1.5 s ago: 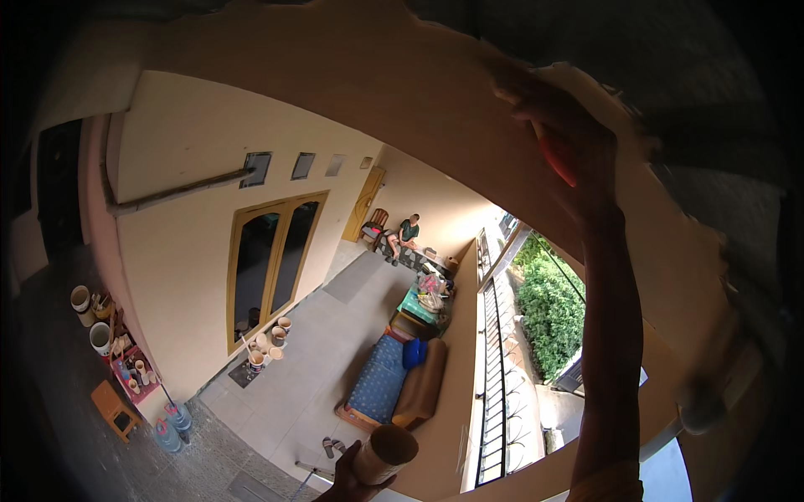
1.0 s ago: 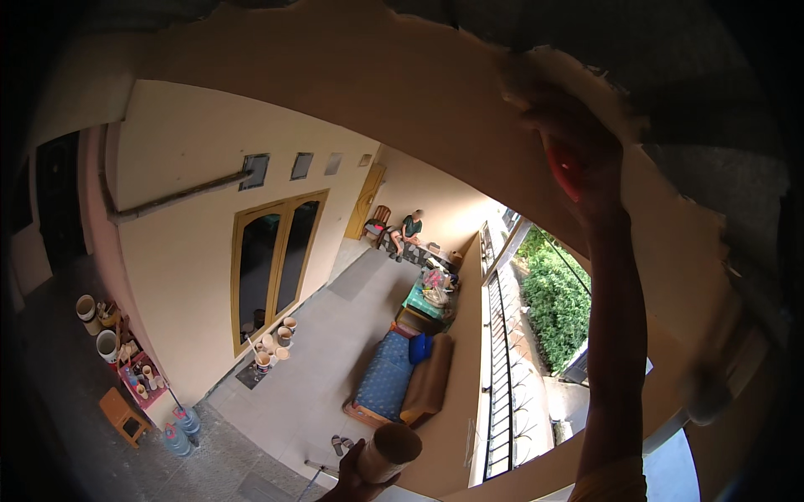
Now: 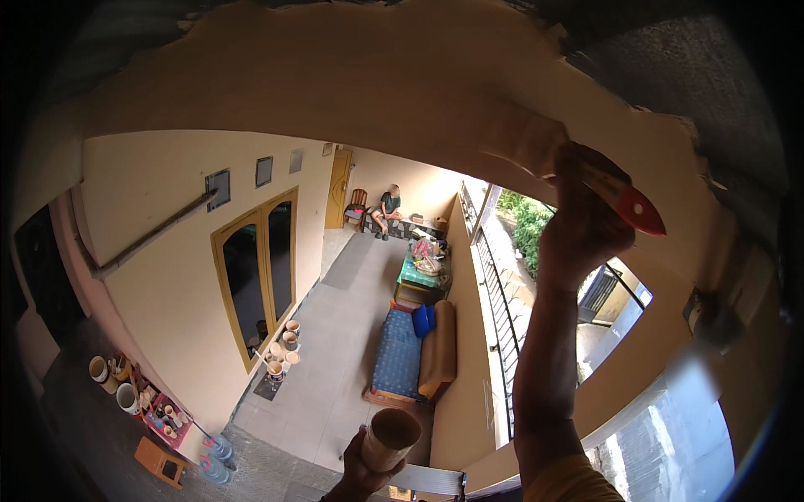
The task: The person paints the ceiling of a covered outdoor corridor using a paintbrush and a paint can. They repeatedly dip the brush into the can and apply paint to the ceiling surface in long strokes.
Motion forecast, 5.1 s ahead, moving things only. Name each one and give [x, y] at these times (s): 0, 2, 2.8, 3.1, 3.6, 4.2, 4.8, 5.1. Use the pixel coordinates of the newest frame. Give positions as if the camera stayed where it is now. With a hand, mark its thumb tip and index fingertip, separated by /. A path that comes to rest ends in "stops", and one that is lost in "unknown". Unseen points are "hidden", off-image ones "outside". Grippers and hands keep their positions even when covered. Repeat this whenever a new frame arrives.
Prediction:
paintbrush with red-tipped handle: [572, 166] [636, 156] [596, 154] [629, 160] [685, 186] [529, 78] [619, 142] [534, 100]
small paint can: [389, 438] [386, 443] [391, 446] [388, 445] [392, 449] [378, 447] [369, 443] [373, 442]
left hand: [363, 431]/[384, 427] [360, 434]/[387, 433] [366, 438]/[387, 438] [363, 439]/[385, 438] [369, 439]/[395, 440] [352, 440]/[374, 438] [342, 434]/[371, 431] [346, 433]/[374, 431]
right hand: [564, 161]/[581, 151] [643, 171]/[624, 154] [585, 170]/[593, 148] [596, 142]/[610, 131] [686, 190]/[692, 176] [512, 87]/[514, 79] [584, 119]/[600, 109] [528, 120]/[521, 86]

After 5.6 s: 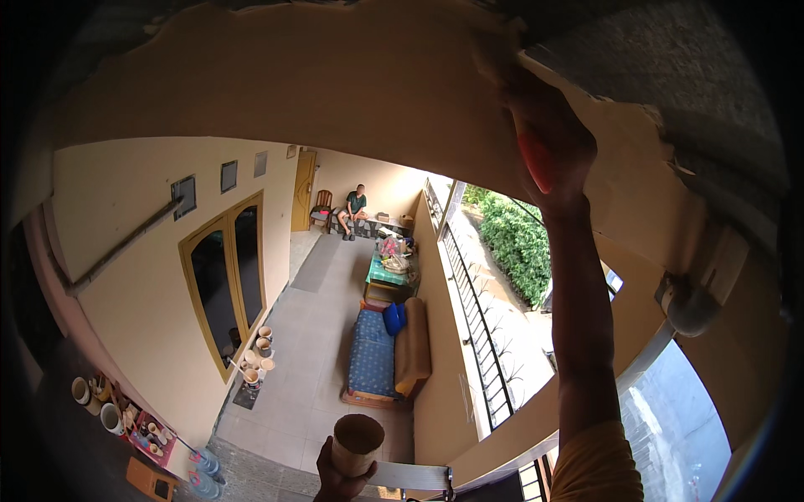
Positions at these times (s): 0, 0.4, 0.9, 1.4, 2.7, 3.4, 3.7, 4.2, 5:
paintbrush with red-tipped handle: [519, 110] [462, 78] [412, 86] [375, 165] [600, 180] [674, 222] [563, 158] [687, 227] [589, 264]
left hand: [326, 438]/[352, 433] [334, 435]/[358, 430] [326, 436]/[347, 431] [323, 438]/[346, 432] [346, 447]/[365, 442] [331, 444]/[354, 441] [338, 443]/[363, 441] [332, 445]/[357, 444] [342, 441]/[366, 441]
right hand: [508, 123]/[507, 100] [447, 106]/[449, 79] [399, 107]/[396, 91] [385, 151]/[385, 140] [591, 168]/[597, 168] [672, 211]/[672, 206] [568, 158]/[569, 151] [673, 212]/[681, 205] [572, 270]/[582, 269]

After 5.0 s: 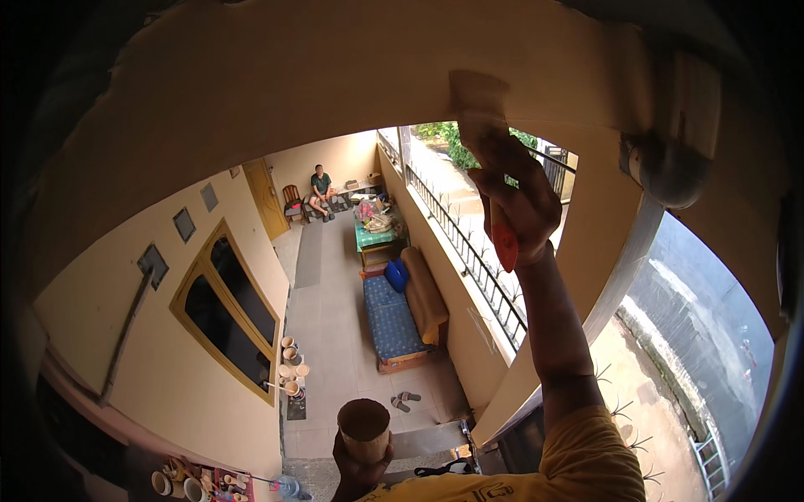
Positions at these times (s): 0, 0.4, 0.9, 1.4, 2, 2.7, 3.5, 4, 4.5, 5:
paintbrush with red-tipped handle: [490, 163] [506, 128] [576, 155] [446, 228] [593, 123] [591, 82] [627, 110] [641, 126] [641, 105] [563, 103]
right hand: [471, 180]/[479, 175] [508, 146]/[523, 141] [582, 162]/[599, 159] [441, 206]/[449, 190] [589, 122]/[595, 118] [583, 86]/[582, 75] [610, 104]/[621, 100] [625, 135]/[632, 132] [646, 110]/[634, 97] [541, 96]/[553, 86]

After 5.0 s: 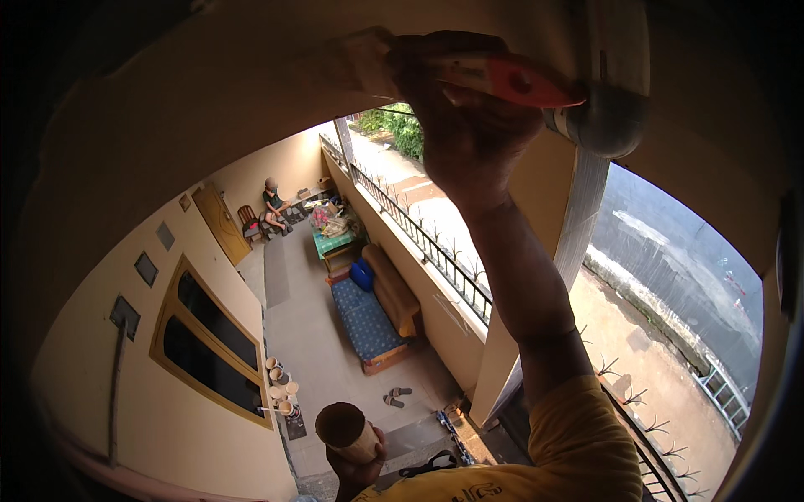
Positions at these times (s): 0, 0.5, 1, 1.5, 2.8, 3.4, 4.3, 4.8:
paintbrush with red-tipped handle: [433, 69] [566, 123] [561, 157] [598, 125] [597, 121] [569, 130] [565, 206] [569, 131]
right hand: [404, 69]/[417, 54] [546, 109]/[559, 106] [551, 150]/[555, 146] [570, 119]/[574, 110] [580, 104]/[596, 105] [550, 119]/[563, 114] [579, 206]/[574, 198] [560, 114]/[565, 104]

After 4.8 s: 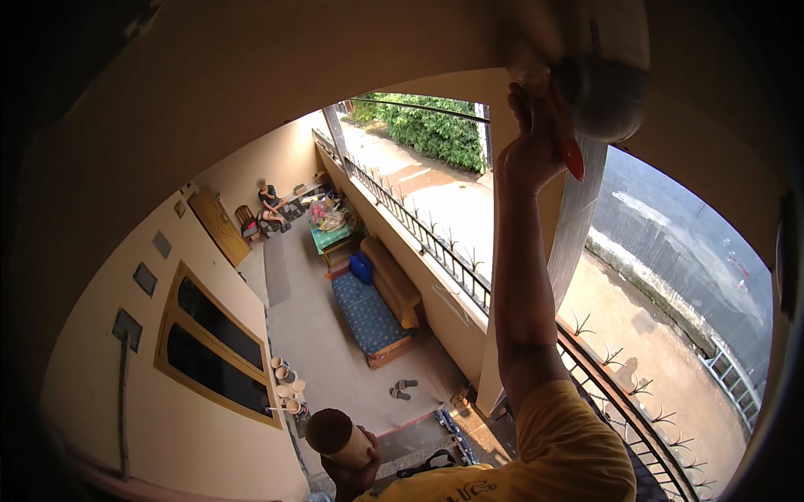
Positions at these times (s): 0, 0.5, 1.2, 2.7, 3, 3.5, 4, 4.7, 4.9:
paintbrush with red-tipped handle: [549, 110] [561, 134] [491, 111] [385, 397] [338, 411] [334, 418] [337, 419] [372, 388] [376, 382]
small paint can: [338, 437] [341, 435] [344, 435] [346, 420] [343, 425] [347, 431] [348, 431] [355, 426] [352, 420]
left hand: [320, 444]/[342, 426] [325, 442]/[347, 425] [344, 448]/[358, 431] [316, 422]/[334, 404] [310, 425]/[326, 408] [307, 428]/[328, 409] [308, 428]/[328, 410] [318, 426]/[336, 408] [318, 423]/[337, 406]
right hand: [537, 92]/[544, 81] [545, 121]/[559, 107] [469, 111]/[475, 83] [394, 403]/[399, 378] [337, 420]/[332, 399] [326, 425]/[322, 412] [330, 425]/[325, 414] [374, 381]/[374, 371] [382, 374]/[378, 368]

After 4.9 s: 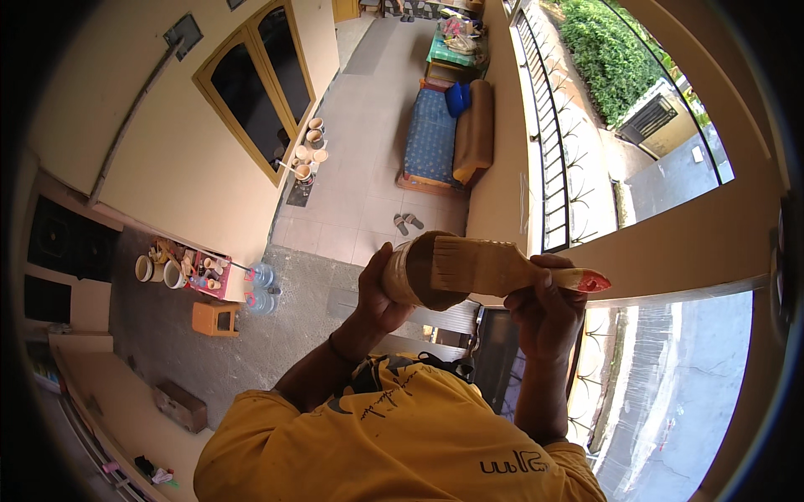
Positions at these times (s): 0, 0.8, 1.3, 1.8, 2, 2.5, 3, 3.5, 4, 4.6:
paintbrush with red-tipped handle: [521, 272] [528, 318] [714, 226] hidden hidden hidden hidden hidden hidden hidden
small paint can: [426, 270] [447, 268] [423, 253] [410, 254] [404, 255] [391, 256] stops
left hand: [382, 245]/[421, 241] [411, 256]/[447, 242] [408, 253]/[427, 236] unknown
right hand: [540, 273]/[535, 260] [537, 326]/[544, 310] [695, 253]/[717, 261] unknown

